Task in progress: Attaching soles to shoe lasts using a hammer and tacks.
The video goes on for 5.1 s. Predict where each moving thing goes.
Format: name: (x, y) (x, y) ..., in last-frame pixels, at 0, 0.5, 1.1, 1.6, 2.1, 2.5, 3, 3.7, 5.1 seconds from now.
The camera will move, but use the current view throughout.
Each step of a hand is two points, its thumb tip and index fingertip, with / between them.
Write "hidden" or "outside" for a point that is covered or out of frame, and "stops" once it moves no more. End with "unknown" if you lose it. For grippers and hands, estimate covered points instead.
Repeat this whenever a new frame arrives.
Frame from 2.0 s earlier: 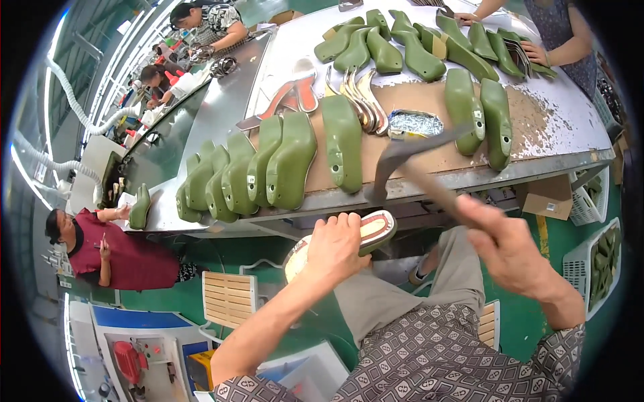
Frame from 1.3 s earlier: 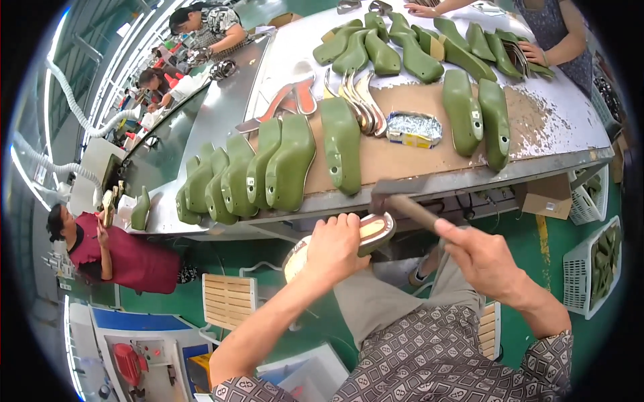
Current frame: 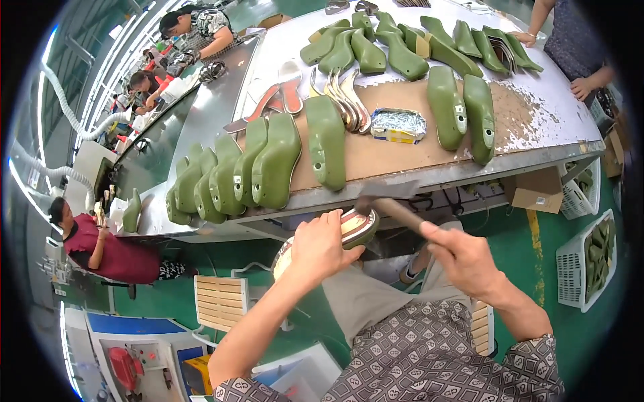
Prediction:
hammer with wooden handle: (394, 209) (533, 141) (523, 134) (528, 136) stops
green shoe last with gold sole: (334, 237) (326, 231) (313, 171) (318, 151) stops
green shoe last with sole: (188, 180) (188, 180) (188, 180) (188, 180) (188, 180) (188, 180) (189, 179) (149, 196) (143, 197)
green shoe last with sole: (175, 195) (175, 195) (175, 195) (175, 195) (175, 195) (175, 195) (175, 189) (139, 205) (137, 204)
left hand: (357, 249)/(337, 220) (338, 238)/(307, 206) (340, 197)/(303, 190) (357, 182)/(308, 169) (324, 305)/(315, 297) (264, 282)/(247, 279) (201, 197)/(188, 208) (150, 208)/(143, 224) (187, 193)/(169, 189)
right hand: (435, 253)/(424, 232) (541, 177)/(542, 159) (535, 170)/(535, 152) (541, 173)/(545, 157) (467, 270)/(465, 259) (423, 252)/(416, 243) (413, 179)/(411, 164) (451, 192)/(456, 172) (408, 183)/(409, 176)

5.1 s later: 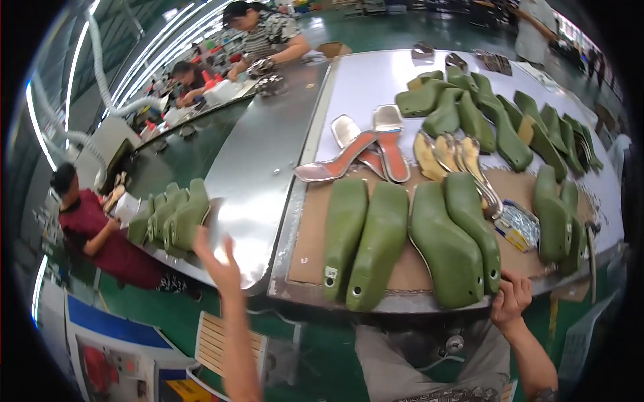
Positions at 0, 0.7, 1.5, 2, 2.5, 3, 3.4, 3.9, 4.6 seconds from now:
green shoe last with gold sole: (443, 246) (443, 246) (431, 231) (432, 232) (249, 217) (242, 234) stops
green shoe last with sole: (475, 226) (475, 226) (466, 226) (456, 235) (276, 208) (254, 220) stops
green shoe last with sole: (379, 243) (223, 216) (218, 222) stops
green shoe last with sole: (344, 236) (203, 215) (196, 233) stops
green shoe last with sole: (551, 214) (551, 214) (551, 214) (551, 214) (551, 214) (551, 214) (544, 196) (558, 223) (276, 212)
green shoe last with sole: (573, 226) (573, 226) (573, 226) (573, 226) (573, 226) (573, 226) (566, 221) (559, 256) (314, 233)
left hand: (226, 241)/(202, 228) (216, 233)/(199, 237) (457, 270)/(438, 245) (431, 271)/(407, 262) (266, 236)/(242, 236) (560, 278)/(539, 230) (554, 250)/(538, 233) (535, 238)/(521, 246) (291, 243)/(272, 245)
right hand: (499, 290)/(500, 282) (491, 294)/(491, 283) (488, 290)/(491, 282) (493, 286)/(494, 278) (497, 289)/(499, 281) (467, 286)/(475, 275) (471, 288)/(475, 283) (473, 286)/(465, 270) (486, 288)/(488, 283)

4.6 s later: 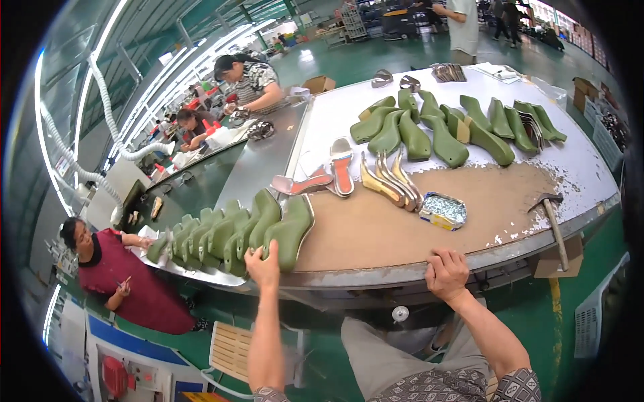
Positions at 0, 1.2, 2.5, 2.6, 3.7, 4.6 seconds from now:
green shoe last with sole: (264, 221) (278, 228) stops
green shoe last with sole: (290, 233) (313, 229) stops
orange and gold sole: (304, 184) (309, 172) (275, 149) (295, 191) (361, 234) (363, 247)
green shoe last: (447, 142) (447, 142) (447, 142) (447, 142) (449, 138) (387, 294)
left hand: (276, 242)/(265, 247) (311, 172)/(308, 166) (301, 162)/(286, 155) (319, 202)/(309, 189) (367, 247)/(365, 229) (348, 273)/(384, 255)
right hand: (432, 265)/(432, 260) (431, 272)/(430, 266) (426, 269)/(427, 263) (429, 263)/(431, 258) (450, 160)/(463, 137) (418, 323)/(420, 283)

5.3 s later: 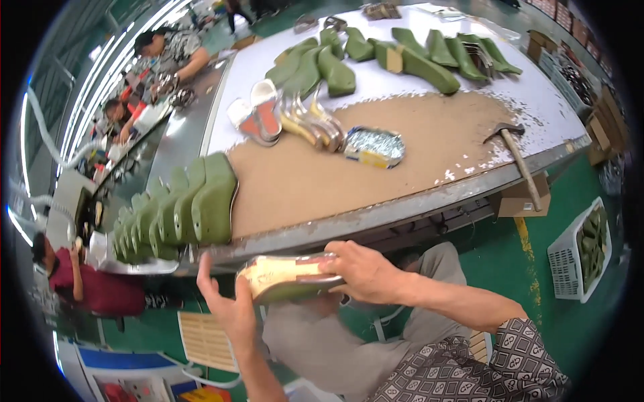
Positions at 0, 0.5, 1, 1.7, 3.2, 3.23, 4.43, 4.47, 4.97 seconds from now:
hammer with wooden handle: (512, 148) (512, 148) (512, 148) (512, 148) (383, 222) (388, 218) (373, 209) (361, 250) (395, 207)
orange and gold sole: (297, 269) (260, 275) (310, 266) (309, 269) stops
green shoe last: (300, 288) (321, 280) (318, 282) (312, 284) (319, 287) stops
left hand: (245, 276)/(222, 257) (373, 164)/(369, 159) (367, 156)/(363, 152) (320, 235)/(317, 226) (326, 281)/(316, 257) (324, 284)/(313, 256) (338, 284)/(316, 257) (340, 282)/(318, 256) (336, 284)/(308, 255)
right hand: (336, 289)/(325, 265) (332, 290)/(317, 264) (332, 290)/(321, 264) (338, 290)/(326, 265) (435, 274)/(419, 238) (437, 273)/(424, 235) (434, 262)/(416, 226) (425, 266)/(402, 237) (428, 269)/(424, 230)

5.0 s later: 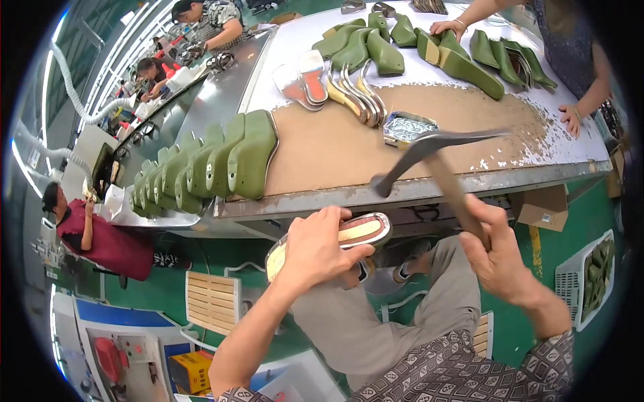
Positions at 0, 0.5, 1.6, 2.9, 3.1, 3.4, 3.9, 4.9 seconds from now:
hammer with wooden handle: (443, 173) (414, 208) (525, 151) stops
green shoe last: (350, 251) (350, 251) (296, 140) (291, 143) stops
green shoe last with tan toe: (468, 70) (468, 70) (428, 86) (469, 99) stops
orange and gold sole: hidden hidden hidden (315, 154) (328, 159) (337, 159) (347, 153) (325, 213)
green shoe last: hidden hidden hidden (442, 57) (445, 57) (450, 64) (461, 61) (340, 235)
left hand: (367, 250)/(343, 218) (370, 253)/(321, 188) (292, 161)/(270, 148) (332, 158)/(324, 147) (339, 160)/(335, 150) (347, 162)/(344, 151) (356, 158)/(354, 147) (250, 196)/(251, 179)
right hand: (462, 242)/(465, 202) (437, 258)/(433, 224) (450, 93)/(452, 76) (414, 75)/(406, 70) (406, 59)/(414, 47) (416, 91)/(422, 75) (445, 68)/(467, 54) (380, 246)/(367, 224)

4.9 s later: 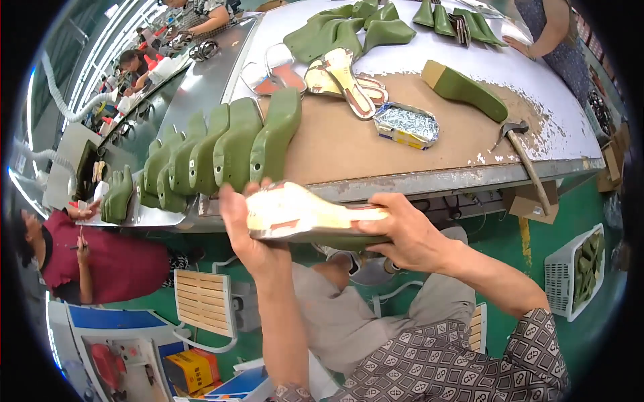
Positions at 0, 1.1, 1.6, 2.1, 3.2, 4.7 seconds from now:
hammer with wooden handle: (521, 151) (521, 151) (521, 151) (516, 142) (456, 188) (521, 130)
orange and gold sole: (314, 214) (291, 239) (332, 241) (334, 245) (333, 242) (329, 245)
green shoe last: (332, 238) (339, 248) (337, 256) (355, 257) (346, 257) (340, 260)
left hand: (231, 200)/(230, 180) (397, 109)/(396, 107) (351, 190)/(351, 169) (357, 232)/(358, 226) (353, 257)/(340, 216) (348, 262)/(336, 230)
right hand: (373, 246)/(360, 225) (365, 255)/(350, 245) (364, 256)/(339, 249) (525, 163)/(526, 144) (484, 247)/(483, 204) (518, 214)/(553, 171)

